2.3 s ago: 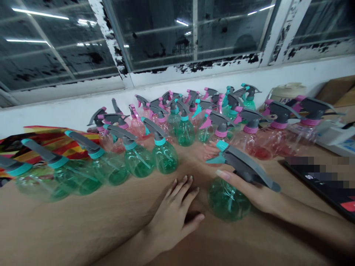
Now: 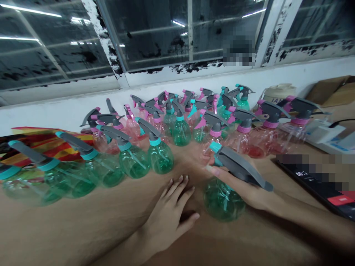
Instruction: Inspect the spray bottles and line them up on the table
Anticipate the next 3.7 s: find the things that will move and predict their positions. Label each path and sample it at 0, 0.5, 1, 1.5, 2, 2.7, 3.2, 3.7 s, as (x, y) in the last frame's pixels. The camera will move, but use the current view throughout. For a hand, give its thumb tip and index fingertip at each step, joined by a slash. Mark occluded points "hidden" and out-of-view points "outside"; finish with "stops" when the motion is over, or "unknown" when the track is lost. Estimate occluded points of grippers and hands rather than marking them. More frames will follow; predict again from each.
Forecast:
green spray bottle with teal and grey trigger: (227, 189) (227, 189) (223, 186) (220, 184) (188, 156) (185, 149) stops
pink spray bottle with pink and grey trigger: (212, 140) (212, 140) (212, 140) (212, 140) (212, 140) (211, 145) (211, 144) (221, 167)
left hand: (197, 216)/(195, 190) (197, 215)/(195, 189) (197, 216)/(194, 190) (195, 213)/(192, 194) (191, 209)/(189, 194) (190, 209)/(189, 192) (189, 206)/(190, 191) (189, 205)/(190, 190)
right hand: (208, 170)/(209, 169) (210, 178)/(204, 160) unknown

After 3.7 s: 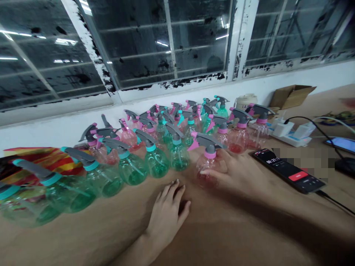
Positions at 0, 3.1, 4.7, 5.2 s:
pink spray bottle with pink and grey trigger: (210, 165) (211, 177) stops
right hand: (205, 171)/(216, 158) (195, 162)/(192, 156) (194, 162)/(190, 157) (195, 161)/(198, 164)

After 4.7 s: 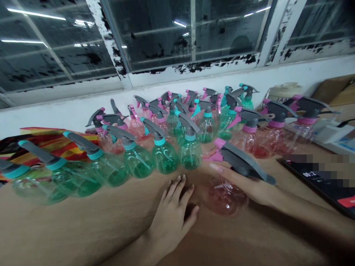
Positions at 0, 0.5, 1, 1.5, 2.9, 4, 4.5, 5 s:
pink spray bottle with pink and grey trigger: (229, 186) (231, 187) (231, 187) hidden (236, 186) (237, 200) (233, 213) (223, 164)
right hand: (213, 167)/(207, 159) (213, 165)/(216, 169) (215, 167)/(210, 157) unknown

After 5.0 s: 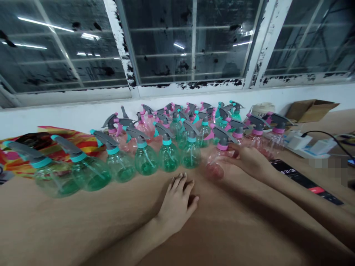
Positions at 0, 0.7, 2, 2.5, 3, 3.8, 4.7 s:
pink spray bottle with pink and grey trigger: (219, 157) (214, 143) stops
pink spray bottle with pink and grey trigger: (236, 140) (234, 145) hidden (240, 176) (218, 173) (212, 168) (217, 168)
right hand: (224, 156)/(225, 152) (223, 147)/(224, 142) unknown

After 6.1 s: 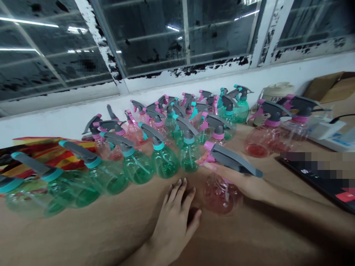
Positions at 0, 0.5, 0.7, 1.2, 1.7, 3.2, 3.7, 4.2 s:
right hand: (207, 166)/(205, 166) (209, 163)/(207, 167) (208, 164)/(206, 166) (207, 166)/(201, 160) (208, 164)/(206, 166) (207, 166)/(212, 170) unknown

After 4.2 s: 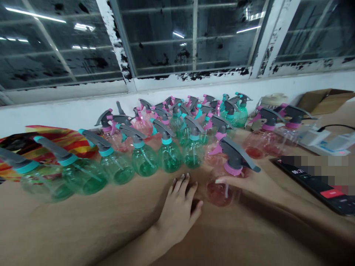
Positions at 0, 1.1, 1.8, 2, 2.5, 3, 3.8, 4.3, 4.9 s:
pink spray bottle with pink and grey trigger: (226, 179) (241, 139) stops
pink spray bottle with pink and grey trigger: (262, 139) (268, 132) (263, 135) (261, 134) (279, 143) (238, 180) (219, 178) (216, 178) (215, 176)
left hand: (199, 202)/(197, 185) (197, 197)/(197, 182) (192, 195)/(197, 178) (191, 195)/(196, 178) (192, 194)/(196, 178) (198, 200)/(197, 185) stops
right hand: (219, 179)/(219, 148) (240, 134)/(243, 129) (266, 127)/(270, 126) (262, 124)/(264, 125) (282, 131)/(283, 130) (228, 171)/(232, 157) (210, 162)/(208, 155) (203, 161)/(199, 161) (201, 162)/(197, 158)

